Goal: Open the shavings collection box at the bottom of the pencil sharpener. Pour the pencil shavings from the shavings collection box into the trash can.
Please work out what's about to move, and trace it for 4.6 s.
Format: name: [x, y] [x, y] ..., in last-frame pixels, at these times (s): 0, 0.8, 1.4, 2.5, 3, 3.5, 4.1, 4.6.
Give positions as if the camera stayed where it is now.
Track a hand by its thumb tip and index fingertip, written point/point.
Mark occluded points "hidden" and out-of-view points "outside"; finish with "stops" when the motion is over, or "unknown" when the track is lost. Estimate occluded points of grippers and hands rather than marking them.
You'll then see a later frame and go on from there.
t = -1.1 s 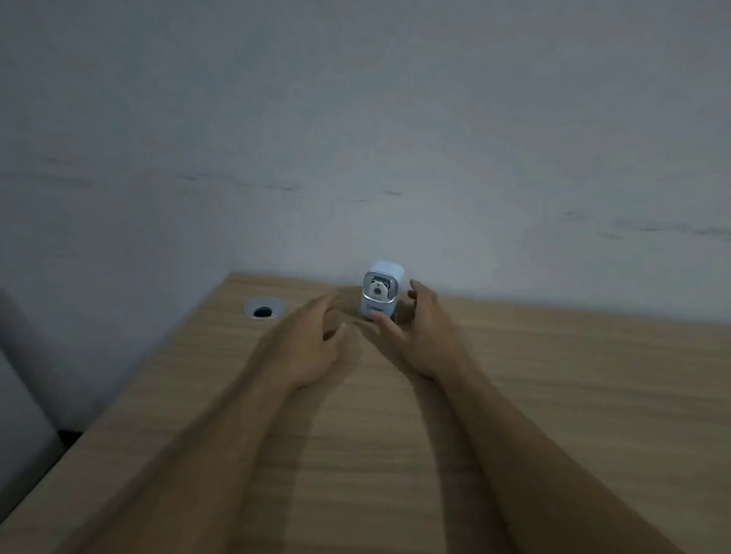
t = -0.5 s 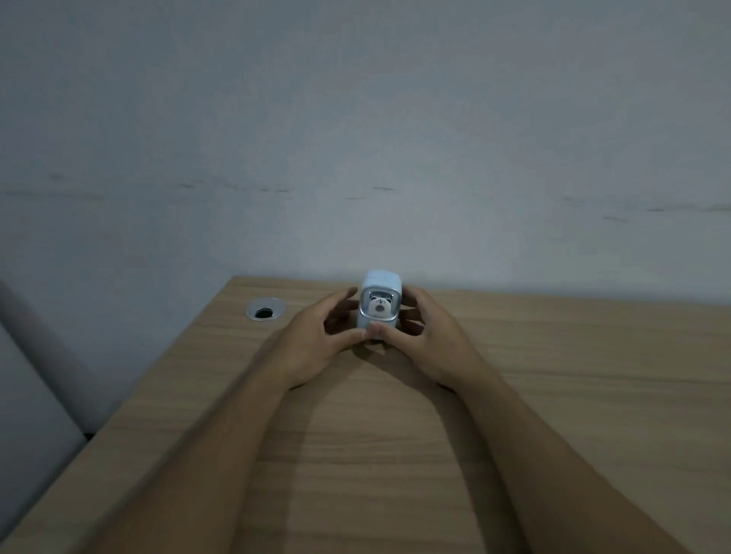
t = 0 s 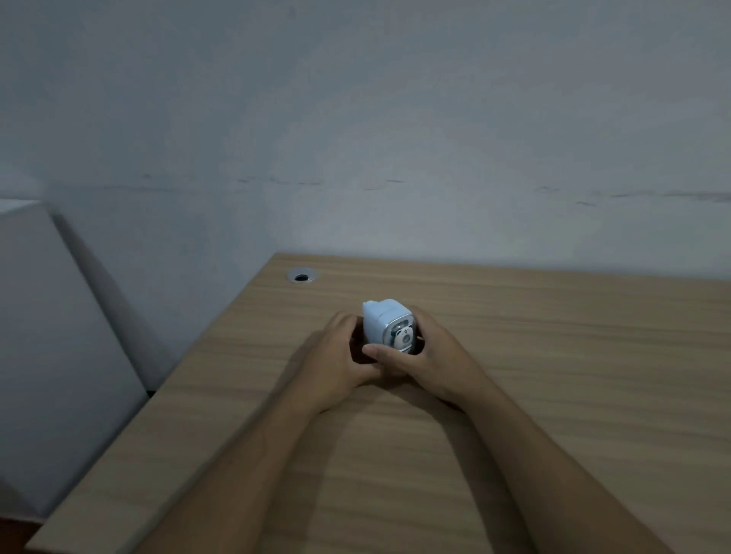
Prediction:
light blue pencil sharpener: [388, 328] [385, 352] [399, 353] stops
translucent blue shavings collection box: hidden hidden [349, 369] [34, 455] outside outside outside outside
left hand: [396, 370]/[377, 335] [369, 381]/[373, 350] [334, 386]/[338, 347] outside/[23, 408] outside outside outside outside
right hand: [368, 350]/[384, 310] [388, 372]/[390, 331] [400, 374]/[397, 335] [47, 493]/[102, 395] outside outside outside outside

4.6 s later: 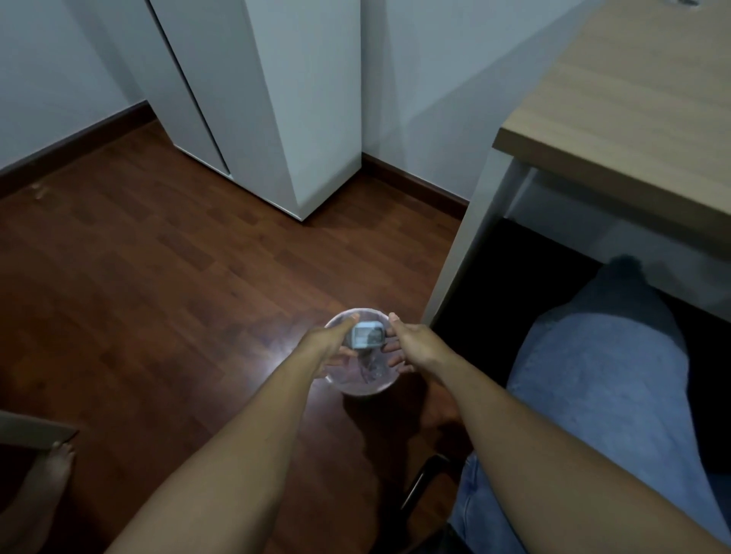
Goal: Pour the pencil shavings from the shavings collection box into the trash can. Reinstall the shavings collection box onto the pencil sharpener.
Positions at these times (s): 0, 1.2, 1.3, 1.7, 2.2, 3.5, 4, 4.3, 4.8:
translucent blue shavings collection box: [368, 335] [348, 171] [354, 135] [525, 9] outside hidden hidden hidden hidden
left hand: [355, 314]/[350, 339] [335, 186]/[329, 154] [341, 151]/[336, 118] [508, 27]/outside outside outside outside outside outside
right hand: [393, 313]/[383, 333] [371, 175]/[375, 157] [379, 138]/[380, 125] outside outside outside outside outside outside

